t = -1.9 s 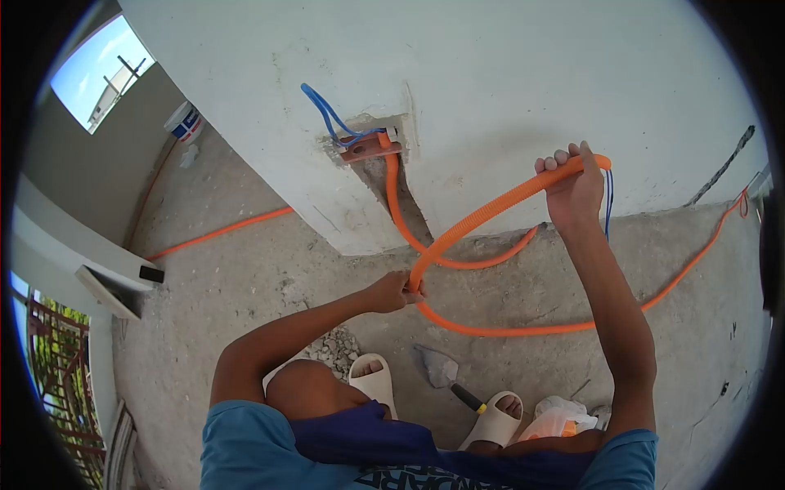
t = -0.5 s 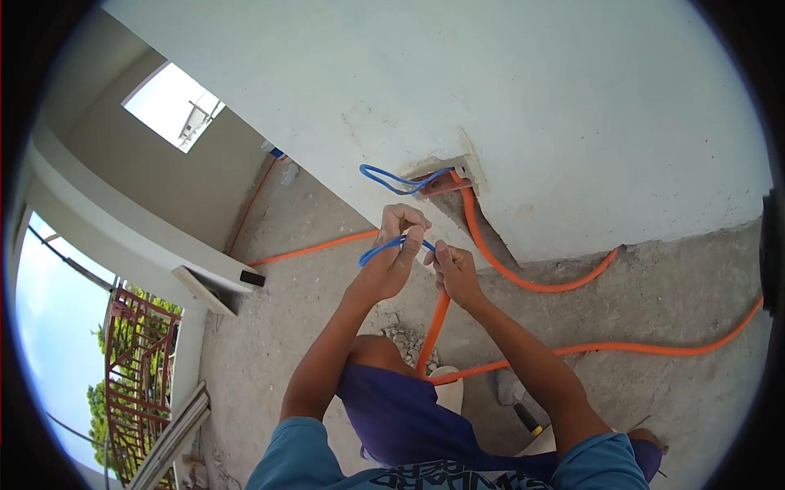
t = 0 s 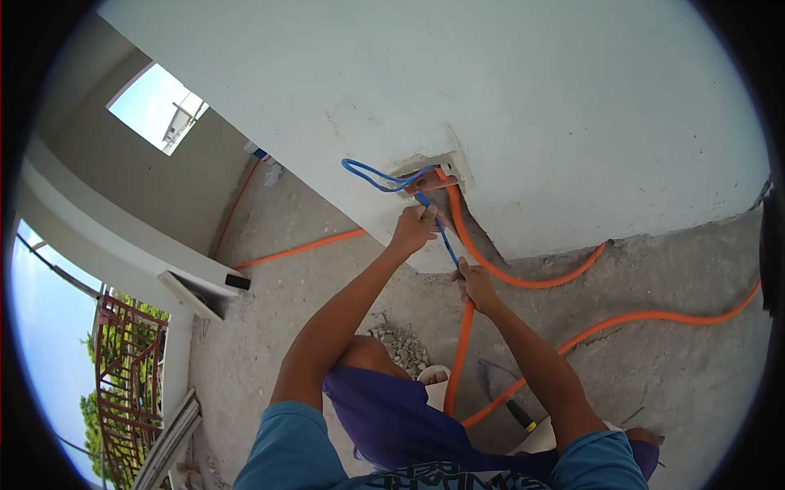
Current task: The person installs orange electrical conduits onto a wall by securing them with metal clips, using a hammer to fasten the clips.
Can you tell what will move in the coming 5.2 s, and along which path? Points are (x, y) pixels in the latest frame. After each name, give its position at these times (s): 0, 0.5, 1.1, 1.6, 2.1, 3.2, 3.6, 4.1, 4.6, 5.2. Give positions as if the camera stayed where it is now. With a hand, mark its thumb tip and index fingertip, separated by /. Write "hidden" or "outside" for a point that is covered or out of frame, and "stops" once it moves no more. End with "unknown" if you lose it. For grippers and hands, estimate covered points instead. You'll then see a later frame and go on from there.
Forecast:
long orange corrugated conduit: (491, 407) (482, 413) (485, 410) (475, 402) (495, 394) (474, 402) (511, 405) (580, 404) (575, 390) (579, 373)
folded blue wire: (439, 225) (439, 233) (442, 220) (430, 203) (415, 198) (382, 212) (347, 228) (385, 229) stops
left hand: (435, 205)/(440, 217) (440, 210)/(441, 229) (435, 197)/(441, 212) (417, 190)/(408, 190) (419, 183)/(428, 186) (393, 180)/(387, 176) (389, 202)/(379, 196) (414, 244)/(411, 246) (442, 200)/(434, 222) (444, 200)/(439, 221)
right hand: (461, 256)/(454, 281) (461, 262)/(455, 287) (465, 248)/(456, 272) (463, 217)/(459, 240) (459, 216)/(452, 236) (422, 247)/(415, 246) (443, 233)/(447, 223) (440, 222)/(446, 206) (449, 218)/(451, 204) (459, 237)/(467, 241)

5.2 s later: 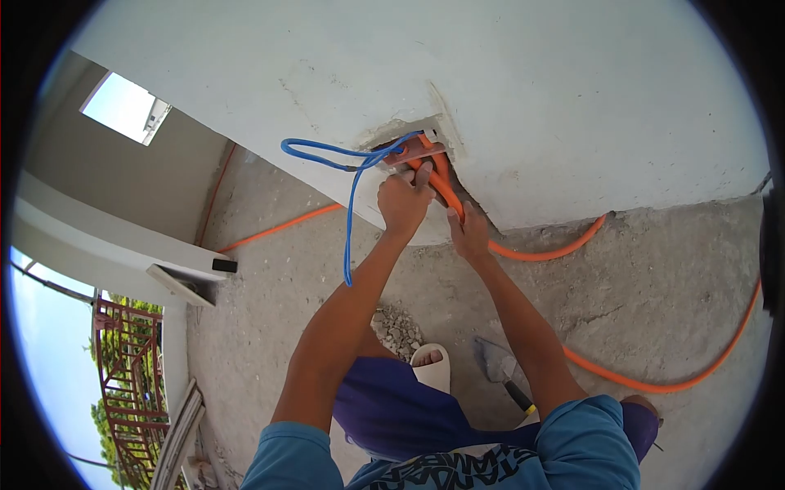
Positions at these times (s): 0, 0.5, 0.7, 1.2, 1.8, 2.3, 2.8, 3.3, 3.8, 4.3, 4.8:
long orange corrugated conduit: (583, 363) (572, 343) (571, 340) (584, 354) (570, 327) (576, 346) (584, 336) (572, 305) (591, 325) (584, 309) (570, 304)
left hand: (429, 170)/(425, 194) (426, 174)/(415, 187) (424, 170)/(413, 184) (425, 168)/(406, 183) (465, 235)/(458, 238) (471, 233)/(469, 234) (486, 231)/(483, 240) (483, 232)/(479, 241) (489, 236)/(479, 247) (456, 265)/(451, 260) (486, 248)/(482, 241)
right hand: (448, 211)/(458, 213) (448, 201)/(452, 216) (448, 200)/(448, 218) (481, 264)/(493, 255) (479, 245)/(491, 244) (483, 241)/(498, 248) (489, 249)/(494, 238) (528, 279)/(528, 272) (519, 277)/(522, 268) (518, 275)/(517, 264) (516, 269)/(514, 257)

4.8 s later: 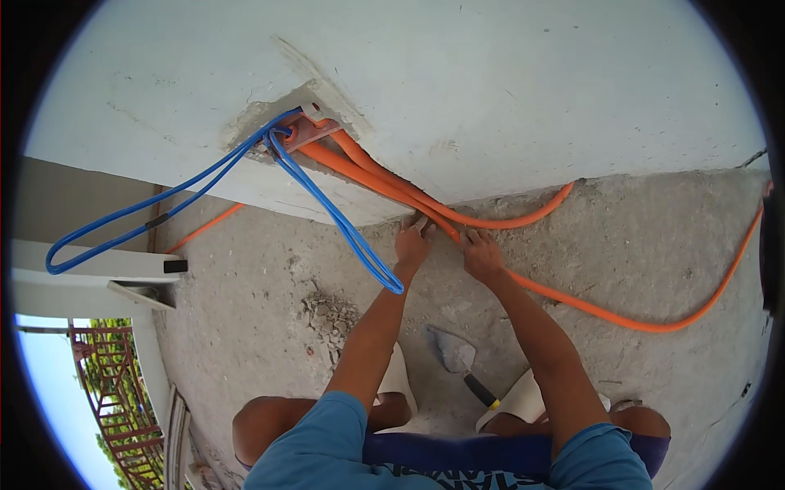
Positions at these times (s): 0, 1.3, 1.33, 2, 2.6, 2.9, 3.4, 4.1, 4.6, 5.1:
long orange corrugated conduit: (534, 287) (512, 291) (512, 290) (525, 304) (537, 338) (510, 324) (501, 322) (512, 335) (513, 321) (505, 315)
left hand: (430, 225)/(425, 217) (431, 205)/(430, 215) (430, 204)/(430, 215) (421, 206)/(423, 214) (425, 207)/(427, 212) (426, 206)/(426, 218) (424, 206)/(427, 214) (451, 219)/(417, 206) (463, 226)/(422, 205) (454, 230)/(422, 208)
right hand: (468, 248)/(465, 234) (385, 194)/(391, 184) (385, 194)/(390, 184) (403, 199)/(411, 188) (368, 173)/(379, 170) (372, 170)/(405, 165) (374, 166)/(392, 153) (384, 169)/(396, 153) (392, 181)/(419, 171) (400, 188)/(427, 174)

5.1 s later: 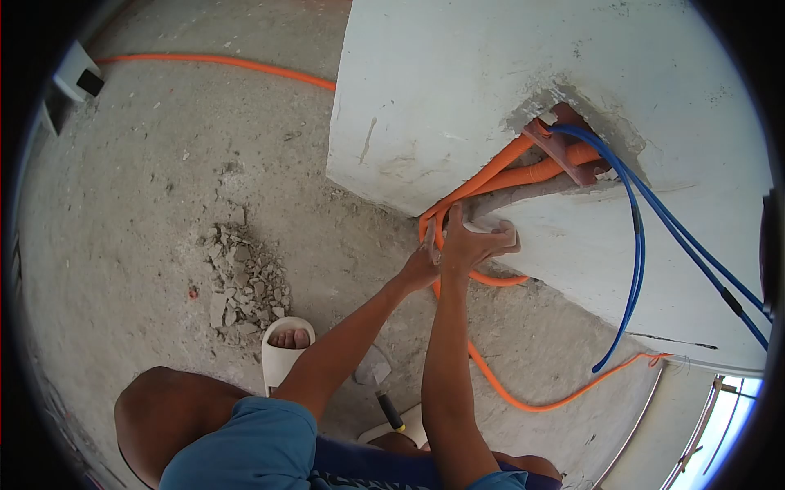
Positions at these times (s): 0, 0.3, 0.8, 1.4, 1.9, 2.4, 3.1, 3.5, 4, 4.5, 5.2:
long orange corrugated conduit: (482, 365) (480, 362) (499, 387) (489, 373) (476, 354) (475, 353) (470, 346) (478, 367) (474, 353) (472, 338) (466, 333)
left hand: (454, 266)/(427, 222) (453, 260)/(446, 223) (438, 244)/(432, 236) (440, 241)/(438, 235) (432, 239)/(436, 219) (433, 241)/(437, 226) (431, 240)/(433, 227) (427, 233)/(421, 233) (439, 230)/(423, 234) stops
right hand: (460, 207)/(500, 221) (444, 222)/(452, 230) (440, 214)/(447, 215) (439, 214)/(442, 218) (451, 207)/(477, 230) (435, 211)/(468, 226) (447, 200)/(460, 224) (447, 196)/(463, 225) (438, 300)/(446, 292) (443, 288)/(443, 279) (447, 254)/(450, 253)

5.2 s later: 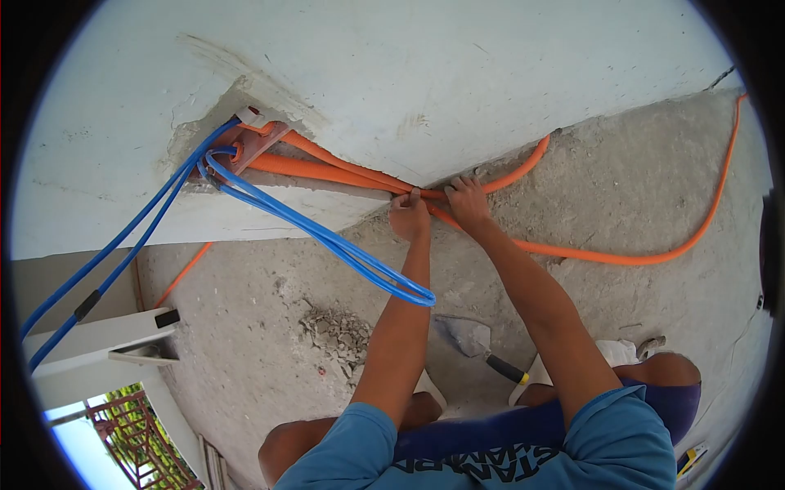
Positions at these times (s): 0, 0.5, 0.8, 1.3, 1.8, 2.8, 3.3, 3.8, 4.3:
long orange corrugated conduit: (530, 246) (524, 245) (521, 248) (518, 245) (503, 241) (531, 246) (521, 247) (550, 251) (530, 246)
small metal nail: hidden hidden hidden hidden hidden hidden (465, 210) (407, 199) hidden
left hand: (416, 189)/(410, 199) (414, 187)/(413, 197) (411, 190)/(411, 205) (416, 188)/(411, 199) (415, 191)/(410, 204) (413, 190)/(410, 205) (414, 187)/(417, 197) (400, 197)/(405, 193) (401, 194)/(407, 189)
right hand: (447, 198)/(450, 194) (459, 227)/(463, 219) (458, 230)/(460, 222) (456, 222)/(460, 218) (463, 227)/(458, 218) (638, 325)/(639, 320) (468, 211)/(465, 207) (411, 208)/(412, 204) (413, 207)/(413, 204)

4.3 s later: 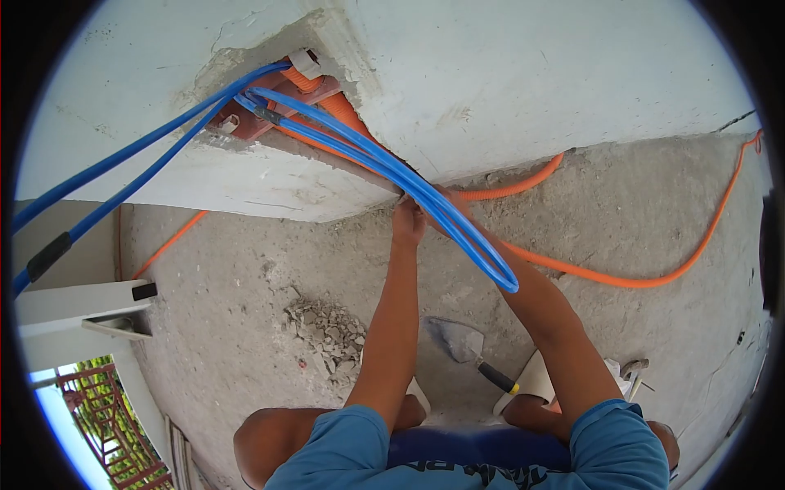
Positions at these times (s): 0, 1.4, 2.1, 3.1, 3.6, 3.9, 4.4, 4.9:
long orange corrugated conduit: (534, 257) (543, 261) (518, 252) (528, 255) (525, 254) (527, 254) (540, 259) (524, 254)
claw hammer: (632, 379) (624, 399) (708, 331) (419, 263) (420, 255) (428, 261) (435, 265) (409, 255)
right hand: (424, 204)/(424, 201) (624, 402)/(633, 392) (701, 341)/(699, 344) (445, 248)/(428, 248) (426, 242)/(415, 248) (443, 245)/(433, 252) (450, 247)/(438, 251) (423, 237)/(413, 245)

